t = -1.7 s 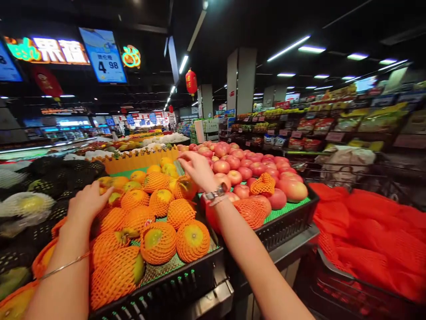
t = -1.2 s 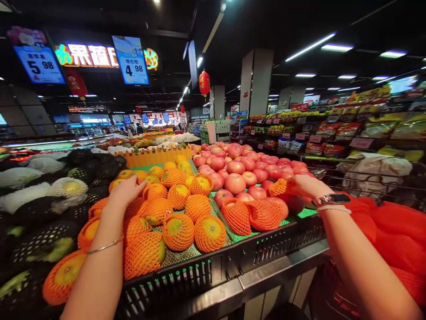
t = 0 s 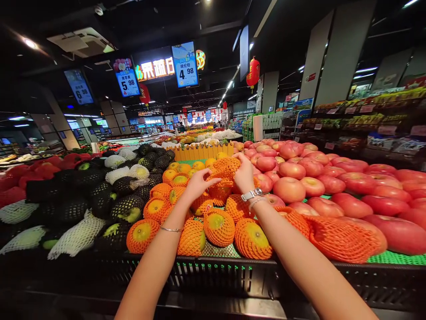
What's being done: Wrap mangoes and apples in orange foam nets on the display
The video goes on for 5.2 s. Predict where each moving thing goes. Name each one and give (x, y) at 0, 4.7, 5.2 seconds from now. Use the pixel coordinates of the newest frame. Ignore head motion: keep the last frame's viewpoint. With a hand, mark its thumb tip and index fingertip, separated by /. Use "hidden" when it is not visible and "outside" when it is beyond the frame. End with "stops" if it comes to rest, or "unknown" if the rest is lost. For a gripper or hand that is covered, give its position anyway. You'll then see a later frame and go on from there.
orange foam net: (225, 170) (210, 175) (205, 174)
left hand: (220, 178)/(210, 181) (199, 163)/(203, 166) (194, 163)/(205, 165)
right hand: (231, 169)/(229, 165) (225, 180)/(219, 182) (210, 191)/(217, 190)

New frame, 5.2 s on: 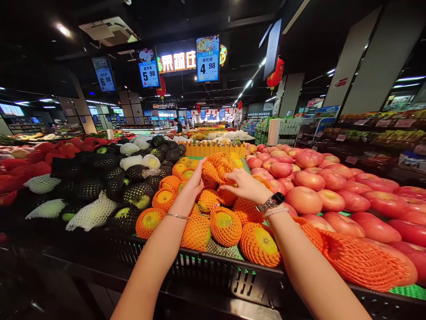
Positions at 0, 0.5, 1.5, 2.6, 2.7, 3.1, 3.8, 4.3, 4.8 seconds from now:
orange foam net: (218, 170) (225, 171) (220, 167) (231, 173) (231, 173) (228, 172) (213, 168) (212, 170) (211, 171)
yellow mango: (218, 172) (224, 172) (220, 168) (231, 174) (231, 174) (228, 172) (214, 167) (213, 170) (212, 172)
left hand: (207, 158)/(217, 162) (215, 160)/(216, 162) (212, 165)/(221, 162) (223, 171)/(229, 169) (223, 172)/(229, 170) (217, 168)/(226, 166) (203, 161)/(217, 161) (205, 164)/(214, 162) (207, 161)/(215, 159)
right hand: (220, 188)/(227, 189) (239, 172)/(240, 179) (226, 176)/(236, 181) (242, 168)/(233, 171) (241, 167)/(234, 168) (239, 160)/(233, 172) (220, 182)/(217, 183) (213, 186)/(218, 183) (216, 185)/(218, 183)

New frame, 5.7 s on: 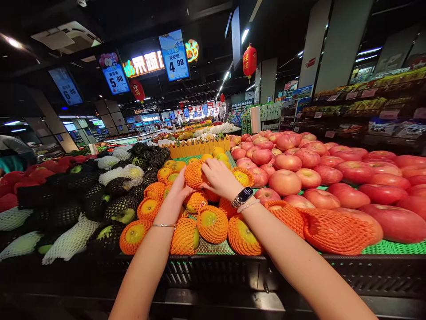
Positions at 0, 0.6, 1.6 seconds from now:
orange foam net: (194, 174) (198, 170) (193, 164)
yellow mango: (196, 174) (198, 170) (193, 164)
left hand: (188, 166)/(198, 165) (190, 161)/(198, 156) (198, 166)/(189, 154)
right hand: (201, 184)/(202, 171) (204, 180)/(197, 156) (209, 180)/(204, 181)

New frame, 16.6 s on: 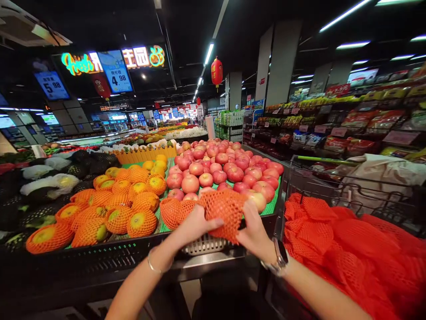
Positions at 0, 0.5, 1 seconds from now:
red-orange foam net: (223, 212) (192, 171) (209, 160)
left hand: (225, 219)/(222, 200) (193, 166)/(189, 161) (176, 162)/(172, 159)
right hand: (226, 220)/(226, 212) (192, 176)/(192, 152) (206, 163)/(213, 152)

